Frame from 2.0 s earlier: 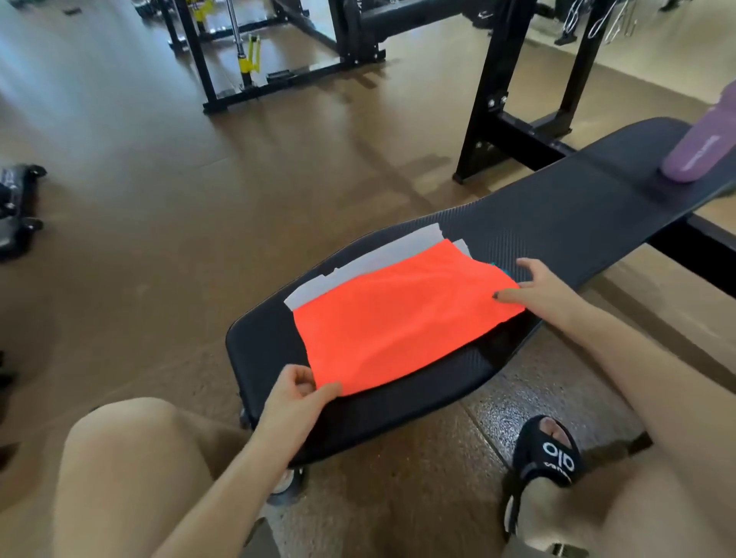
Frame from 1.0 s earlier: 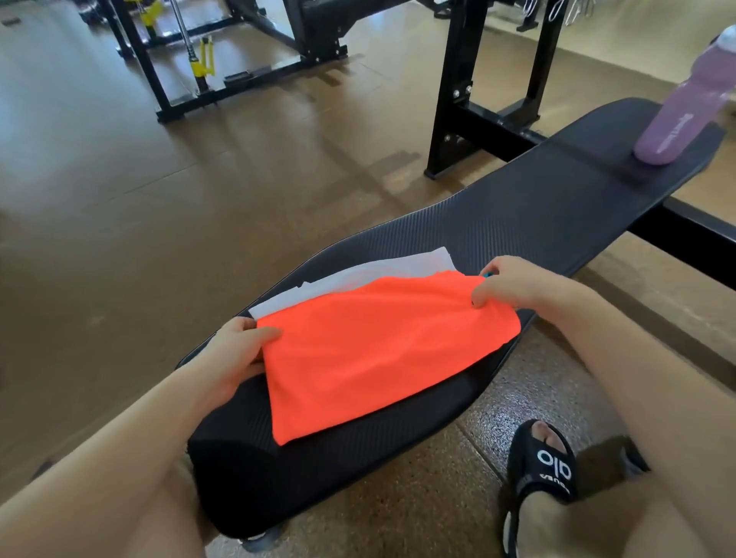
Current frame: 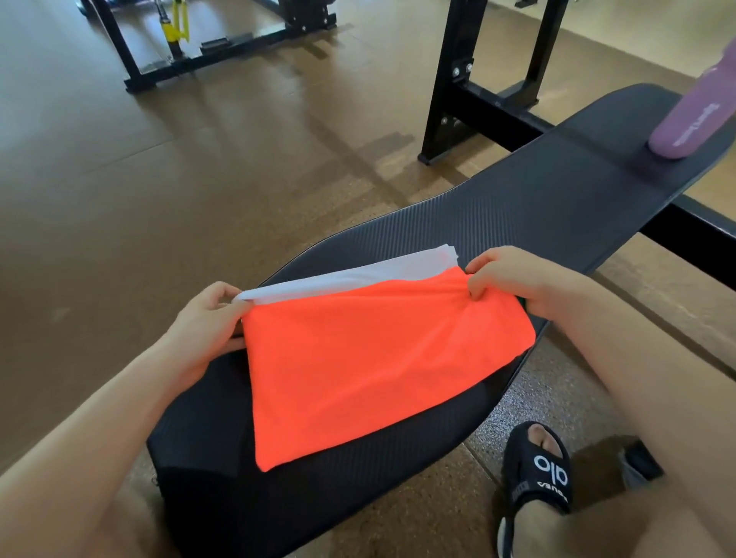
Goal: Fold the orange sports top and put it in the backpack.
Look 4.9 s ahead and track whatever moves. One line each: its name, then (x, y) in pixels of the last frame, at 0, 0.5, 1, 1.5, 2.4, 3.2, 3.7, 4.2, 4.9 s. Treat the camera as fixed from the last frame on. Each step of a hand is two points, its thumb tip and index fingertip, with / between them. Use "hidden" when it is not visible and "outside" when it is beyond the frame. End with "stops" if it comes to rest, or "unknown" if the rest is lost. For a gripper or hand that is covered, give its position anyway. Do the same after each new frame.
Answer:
orange sports top with grey band: (374, 351) (374, 350) (378, 351) (373, 350) (372, 349) (365, 373) (376, 364) (377, 370) (370, 363)
left hand: (248, 304)/(253, 306) (236, 307)/(242, 295) (249, 312)/(234, 286) (255, 340)/(247, 306) (340, 362)/(315, 287) (280, 495)/(279, 419) (382, 461)/(376, 385) (363, 482)/(359, 406) (295, 405)/(250, 346)
right hand: (478, 301)/(473, 290) (466, 288)/(469, 266) (473, 280)/(474, 266) (454, 258)/(464, 249) (432, 248)/(435, 225) (464, 356)/(465, 304) (411, 416)/(387, 362) (423, 415)/(398, 341) (388, 460)/(363, 369)

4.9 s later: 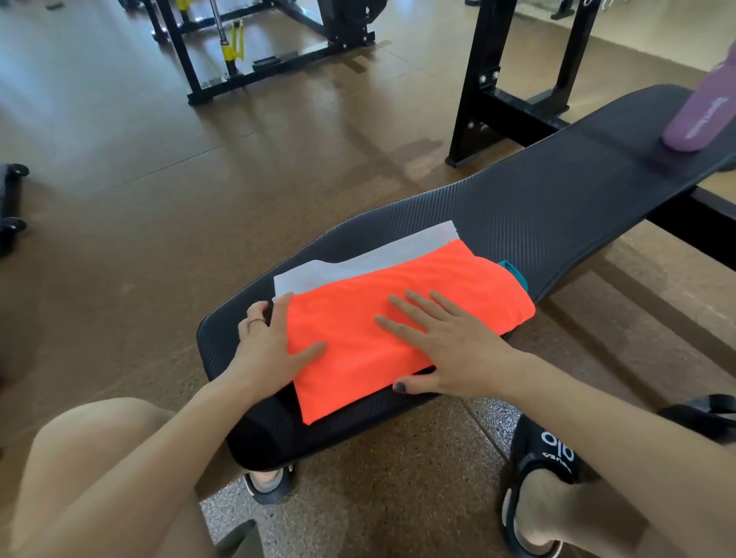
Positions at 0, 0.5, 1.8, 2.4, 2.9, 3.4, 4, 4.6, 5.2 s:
orange sports top with grey band: (385, 311) (387, 313) (481, 310) (463, 291) (464, 283) (442, 301) (434, 302) (424, 301) (415, 299)
left hand: (322, 342)/(288, 295) (309, 315)/(259, 314) (505, 236)/(498, 237) (420, 262)/(402, 244) (491, 303)/(425, 276) (436, 338)/(400, 299) (387, 383)/(407, 375) (465, 354)/(472, 363) (447, 377)/(441, 320)
right hand: (395, 383)/(379, 313) (384, 364)/(376, 306) (523, 252)/(510, 263) (538, 284)/(528, 280) (504, 280)/(524, 283) (476, 304)/(489, 302) (480, 286)/(489, 287) (469, 276)/(462, 268) (431, 281)/(433, 249)

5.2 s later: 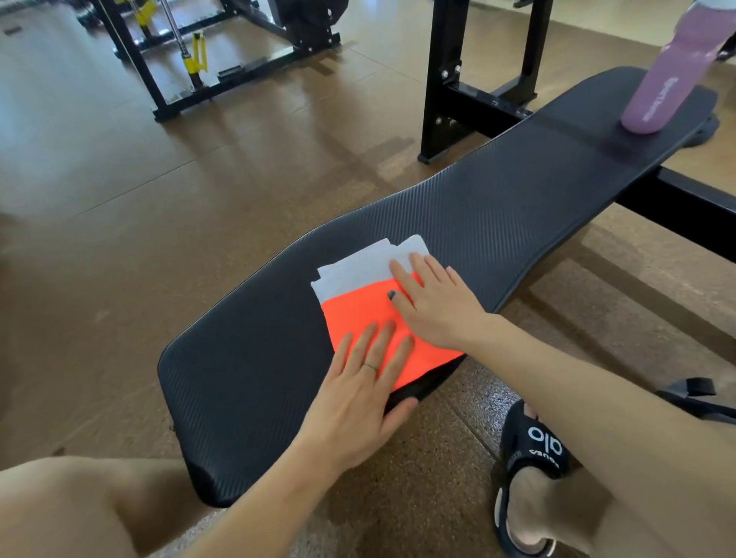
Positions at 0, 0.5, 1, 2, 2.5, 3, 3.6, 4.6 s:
orange sports top with grey band: (377, 311) (376, 313) (390, 331) outside outside outside outside outside
left hand: (413, 391)/(404, 331) (406, 381)/(406, 332) (377, 301)/(369, 302) outside unknown
right hand: (393, 290)/(395, 256) (372, 284)/(371, 252) (390, 280)/(412, 243) unknown

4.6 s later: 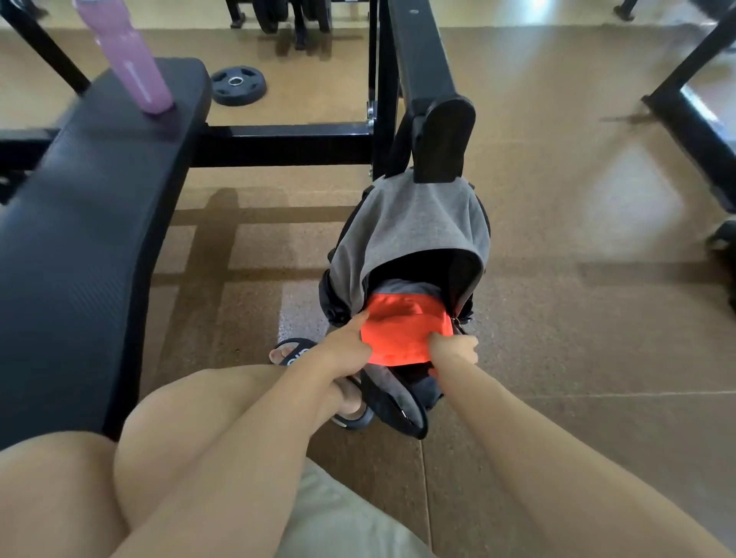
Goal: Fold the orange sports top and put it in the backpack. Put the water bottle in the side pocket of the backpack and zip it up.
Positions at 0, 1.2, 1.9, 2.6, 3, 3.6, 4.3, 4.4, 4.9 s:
orange sports top with grey band: (405, 326) hidden hidden (394, 346) stops
purple water bottle: (129, 52) (129, 52) (126, 53) (234, 120) (467, 238) (570, 258) (507, 237) (504, 232) (515, 261)
grey and black backpack: (405, 270) (405, 270) (405, 270) (405, 270) (405, 270) (405, 270) (405, 270) (405, 270) (318, 274)
left hand: (363, 350)/(367, 308) (154, 171)/(105, 140) (169, 162)/(145, 142) (241, 257)/(204, 205) (442, 362)/(401, 292) (602, 305)/(580, 250) (521, 274)/(508, 209) (515, 272)/(509, 202) (530, 304)/(521, 240)
right hand: (429, 340)/(454, 345) (140, 129)/(178, 110) (131, 124)/(161, 106) (149, 233)/(222, 189) (427, 251)/(479, 200) (564, 275)/(580, 225) (438, 304)/(436, 299) (435, 306)/(431, 293) (468, 341)/(461, 326)

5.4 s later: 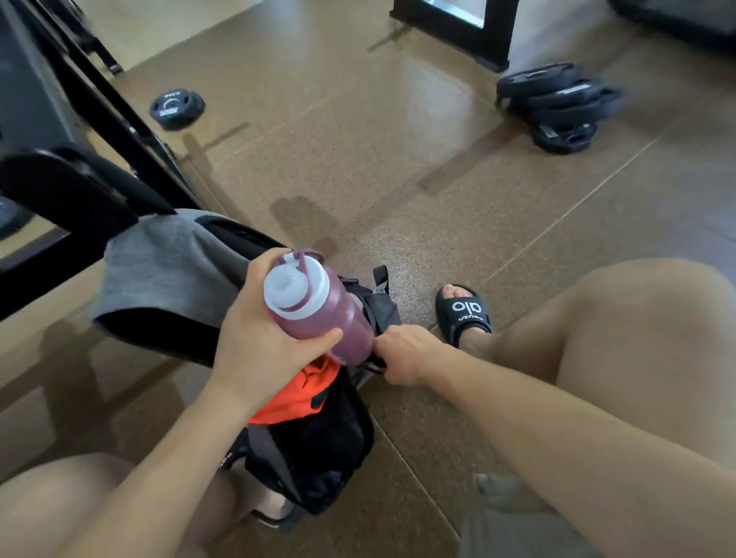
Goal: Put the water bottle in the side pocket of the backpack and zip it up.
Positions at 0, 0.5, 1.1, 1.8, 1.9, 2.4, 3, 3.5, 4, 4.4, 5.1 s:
purple water bottle: (320, 308) (334, 349) (342, 330) (355, 353) (360, 362) (378, 338) (293, 343) stops
grey and black backpack: (230, 328) (238, 344) (245, 332) (244, 336) (248, 339) (254, 330) (233, 340) (229, 330) (216, 350) (207, 349) (181, 352)
left hand: (341, 337)/(299, 259) (349, 361)/(308, 285) (360, 347)/(317, 288) (349, 338)/(324, 295) (349, 367)/(328, 329) (371, 365)/(356, 322) (346, 415)/(354, 373) (328, 393)/(319, 381) (312, 404)/(316, 388) (283, 401)/(297, 383) (292, 353)/(284, 343)
right hand: (391, 361)/(387, 356) (401, 359)/(389, 345) (400, 355)/(396, 346) (406, 360)/(395, 359) (409, 356)/(395, 354) (399, 358)/(392, 355) (369, 363)/(366, 366) (359, 352)/(357, 354) (339, 371)/(330, 361) (341, 369)/(336, 379) (320, 378)/(320, 360)

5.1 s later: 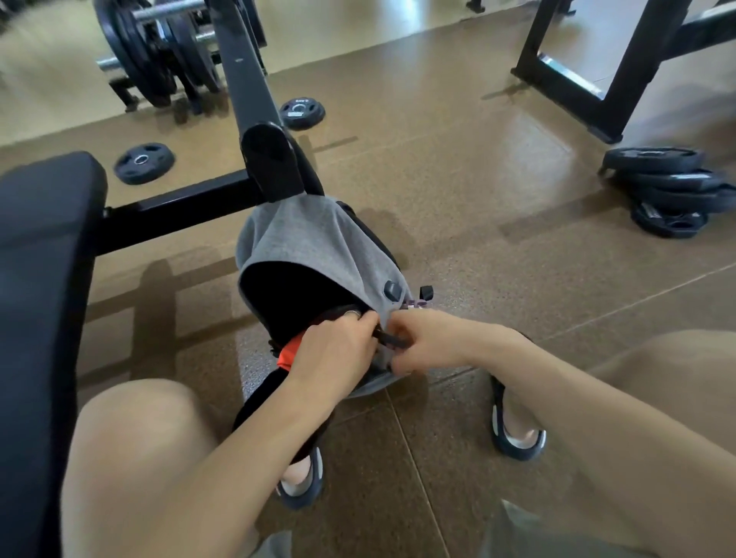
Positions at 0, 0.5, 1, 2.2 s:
grey and black backpack: (325, 293) (337, 294) (326, 289) (320, 275)
left hand: (374, 335)/(369, 324) (326, 276)/(323, 290) (249, 285)/(265, 301) (251, 342)/(259, 356)
right hand: (393, 363)/(396, 348) (392, 309)/(399, 310) (418, 295)/(420, 288) (301, 262)/(313, 267)

